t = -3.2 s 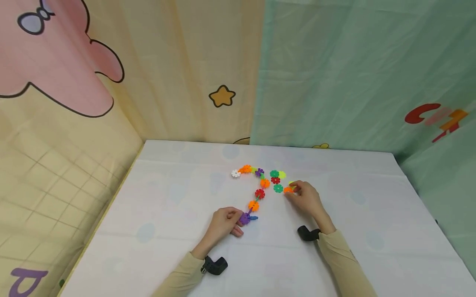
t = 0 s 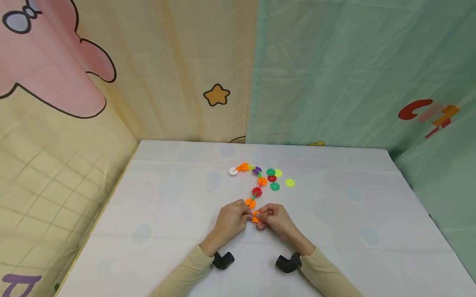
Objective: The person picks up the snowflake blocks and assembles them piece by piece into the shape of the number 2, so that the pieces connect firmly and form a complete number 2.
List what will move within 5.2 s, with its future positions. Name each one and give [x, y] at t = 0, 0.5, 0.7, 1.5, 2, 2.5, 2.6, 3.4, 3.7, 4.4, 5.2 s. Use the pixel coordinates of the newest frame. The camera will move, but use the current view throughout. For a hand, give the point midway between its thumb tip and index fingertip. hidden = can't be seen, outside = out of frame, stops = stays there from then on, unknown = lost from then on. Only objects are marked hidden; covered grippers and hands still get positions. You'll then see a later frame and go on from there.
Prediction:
green snowflake block: [274, 186] [275, 186] [275, 185] [270, 213] [264, 216] stops
right hand: [255, 217] [275, 189] [275, 187] [270, 217] [264, 221] [264, 221] [264, 221] [261, 221] [260, 222] [259, 223] [289, 184]

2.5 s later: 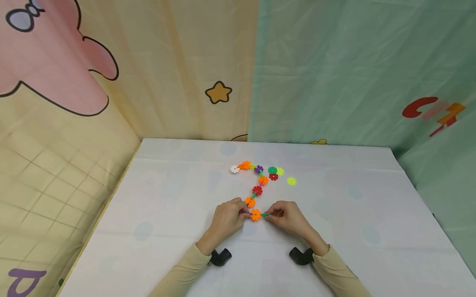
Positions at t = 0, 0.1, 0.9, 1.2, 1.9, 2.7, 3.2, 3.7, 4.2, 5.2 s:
lime snowflake block: [292, 181] [292, 181] [292, 181] [292, 181] [292, 181] [292, 180] [291, 187] [277, 212] [271, 218] [268, 219]
left hand: [246, 216] [246, 216] [245, 216] [246, 216] [245, 216] [247, 213] [259, 219] stops
right hand: [265, 220] [265, 220] [262, 220] [261, 220] [261, 222] [291, 182] [291, 188] [277, 211] [272, 217] [269, 220]

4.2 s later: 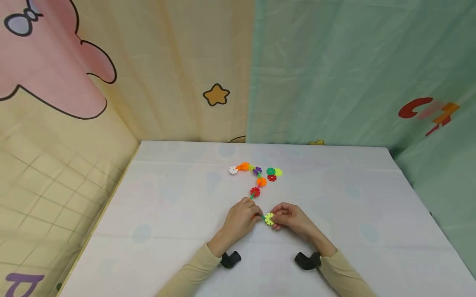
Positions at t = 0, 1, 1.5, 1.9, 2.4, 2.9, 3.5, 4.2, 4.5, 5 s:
green snowflake block: [271, 171] [271, 171] [271, 171] [270, 171] [272, 179] [281, 212] [276, 220] stops
right hand: [270, 218] [267, 220] [275, 195] [271, 172] [275, 179] [281, 213] [279, 222] [275, 224] [275, 222] [271, 182]

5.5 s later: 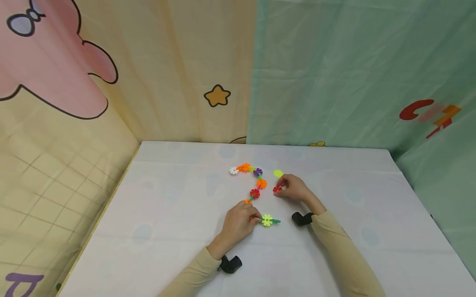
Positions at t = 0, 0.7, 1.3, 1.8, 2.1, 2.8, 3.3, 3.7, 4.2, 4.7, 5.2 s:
red snowflake block: [277, 190] [288, 211] [286, 223] [283, 223] stops
lime snowflake block: [278, 173] [278, 173] [278, 173] [278, 173] [278, 173] [278, 173] [278, 173] [278, 173] [279, 174] [278, 179] [291, 205]
left hand: [259, 221] [259, 220] [268, 220] stops
right hand: [275, 191] [287, 210] [285, 222] [281, 221] [279, 221] [279, 220] [277, 221] [280, 213] [279, 174] [281, 181] [290, 205]

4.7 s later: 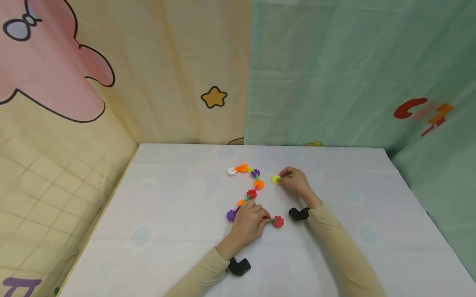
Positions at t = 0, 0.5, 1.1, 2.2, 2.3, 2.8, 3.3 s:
lime snowflake block: [276, 179] [288, 204] [288, 220] [285, 219] stops
right hand: [279, 181] [288, 205] [290, 224] [288, 225] stops

